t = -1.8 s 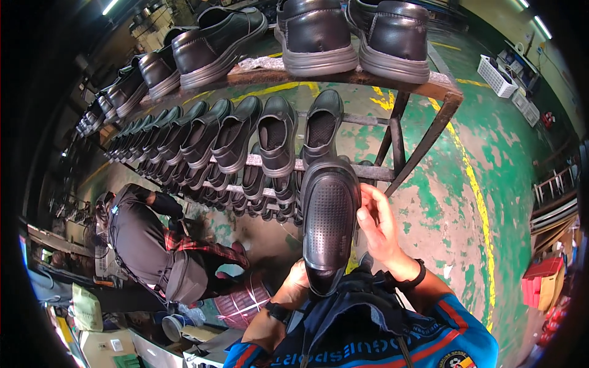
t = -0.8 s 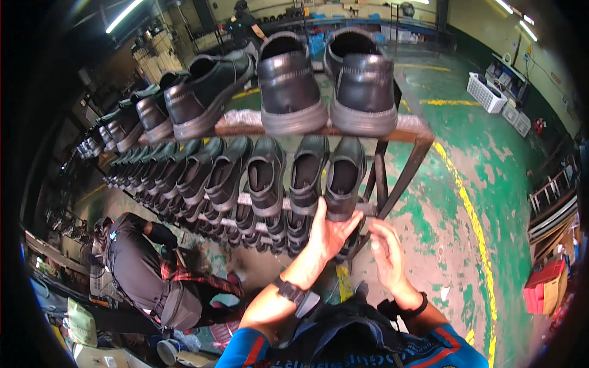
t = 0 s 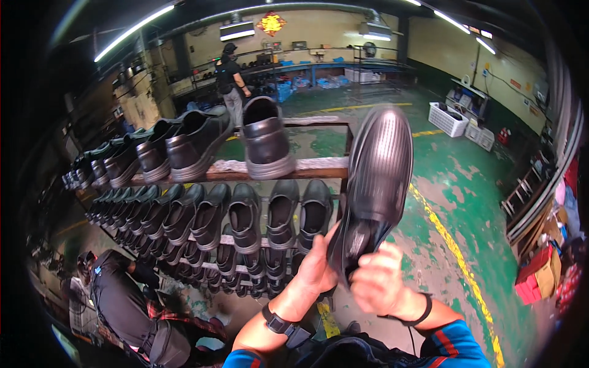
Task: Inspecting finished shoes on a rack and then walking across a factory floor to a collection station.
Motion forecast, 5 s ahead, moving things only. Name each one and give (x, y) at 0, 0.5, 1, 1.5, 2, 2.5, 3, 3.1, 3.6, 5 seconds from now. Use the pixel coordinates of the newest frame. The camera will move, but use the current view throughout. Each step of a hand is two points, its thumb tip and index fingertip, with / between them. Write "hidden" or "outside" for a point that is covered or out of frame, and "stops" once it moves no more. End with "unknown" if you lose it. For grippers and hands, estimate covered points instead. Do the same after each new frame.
black perforated slip-on shoe: (374, 191) (409, 260) (447, 276) (437, 277) (424, 279) (425, 273) (429, 272) (429, 272) (450, 270) (391, 257)
left hand: (319, 235)/(358, 226) (392, 278)/(403, 274) (431, 291)/(437, 293) (430, 293)/(435, 294) (408, 292)/(413, 290) (416, 291)/(422, 287) (422, 294)/(427, 291) (422, 295)/(427, 292) (449, 311)/(442, 287) (396, 280)/(389, 272)
right hand: (353, 286)/(355, 283) (473, 258)/(471, 238) (489, 253)/(479, 242) (470, 253)/(461, 245) (465, 254)/(454, 246) (457, 243)/(448, 236) (456, 242)/(448, 236) (457, 242)/(448, 237) (459, 245)/(450, 244) (483, 256)/(484, 237)

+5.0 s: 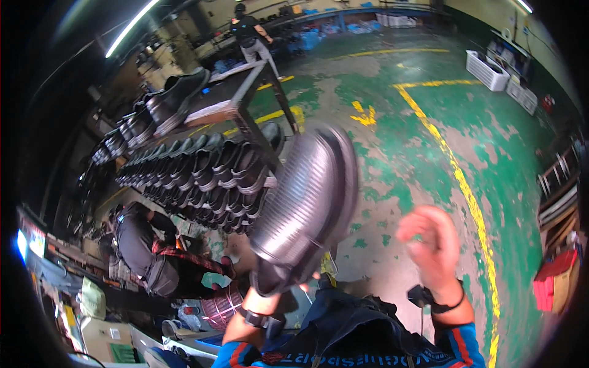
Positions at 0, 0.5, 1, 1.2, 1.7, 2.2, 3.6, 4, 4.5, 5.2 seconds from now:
black perforated slip-on shoe: (302, 208) (194, 94) (201, 91) stops
left hand: (278, 233)/(296, 224) (161, 116)/(188, 113) (303, 294)/(302, 291) (308, 311)/(310, 312) (353, 227)/(356, 226) (448, 184)/(449, 184) (365, 171)/(361, 175) (359, 173)/(355, 180) (339, 162)/(339, 169) (308, 141)/(310, 147)

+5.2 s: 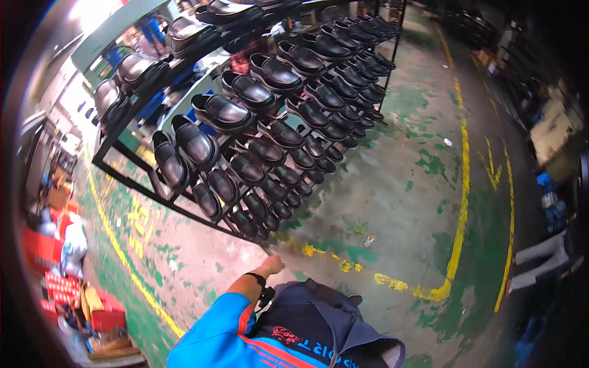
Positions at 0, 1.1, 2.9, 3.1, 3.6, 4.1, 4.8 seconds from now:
left hand: (287, 266)/(283, 263) (397, 224)/(389, 223) (449, 144)/(446, 146) (459, 131)/(455, 133) (455, 106)/(452, 107) (457, 103)/(453, 105) (480, 172)/(475, 174)
right hand: (382, 338)/(381, 339) (461, 261)/(460, 259) (502, 167)/(501, 167) (502, 159)/(502, 158) (492, 163)/(490, 162) (496, 131)/(495, 130) (482, 136)/(482, 138)

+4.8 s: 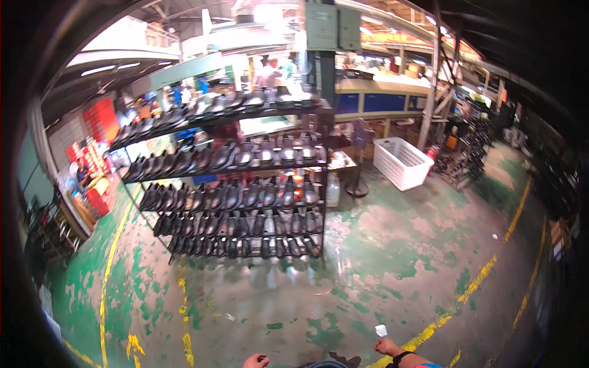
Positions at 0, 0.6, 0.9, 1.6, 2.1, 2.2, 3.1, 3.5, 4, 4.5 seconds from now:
left hand: (264, 359)/(263, 356) outside outside (110, 342)/(111, 344) (90, 269)/(92, 271) (92, 264)/(94, 266) (101, 212)/(102, 214) (106, 204)/(106, 206) (118, 173)/(118, 174) (127, 155)/(127, 157)
right hand: (373, 349)/(374, 350) (266, 334)/(270, 333) (205, 319)/(210, 317) (139, 281)/(142, 284) (139, 268)/(143, 271) (133, 249)/(136, 252) (135, 212)/(136, 214) (134, 177)/(134, 180) (140, 174)/(141, 176) (152, 147)/(152, 148)

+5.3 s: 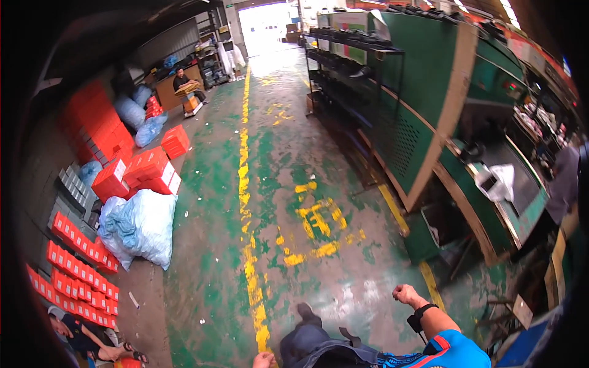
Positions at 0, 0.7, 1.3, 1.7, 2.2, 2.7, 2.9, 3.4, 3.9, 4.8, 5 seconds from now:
left hand: (274, 354)/(276, 354) (253, 199)/(252, 201) (246, 154)/(245, 156) (249, 116)/(249, 118) (250, 102)/(250, 104) (250, 85)/(250, 86) (250, 83)/(249, 84) (256, 75)/(256, 76) (260, 64)/(260, 64) (266, 58)/(266, 59) (266, 57)/(266, 58)
right hand: (396, 295)/(395, 297) (353, 221)/(353, 223) (306, 127)/(307, 130) (306, 121)/(308, 124) (294, 87)/(295, 88) (287, 88)/(287, 89) (287, 76)/(288, 78) (281, 70)/(282, 71) (284, 66)/(284, 67) (284, 59)/(284, 60) (290, 54)/(290, 55)

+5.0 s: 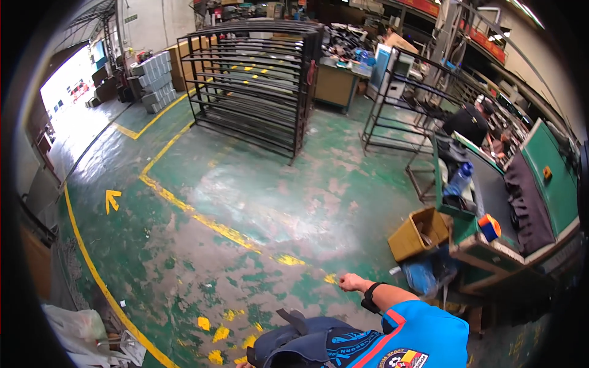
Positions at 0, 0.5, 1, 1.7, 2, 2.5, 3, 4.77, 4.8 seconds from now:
left hand: (232, 362)/(231, 360) (163, 295)/(164, 296) (143, 241)/(145, 243) (120, 182)/(121, 183) (124, 155)/(125, 155) (128, 130)/(129, 133) (132, 115)/(132, 116) (177, 66)/(177, 67) (177, 66)/(178, 67)
right hand: (340, 285)/(343, 287) (260, 262)/(263, 264) (217, 206)/(220, 209) (172, 155)/(174, 158) (175, 147)/(176, 150) (173, 104)/(175, 106) (165, 110)/(165, 113) (208, 67)/(207, 67) (208, 66)/(208, 67)

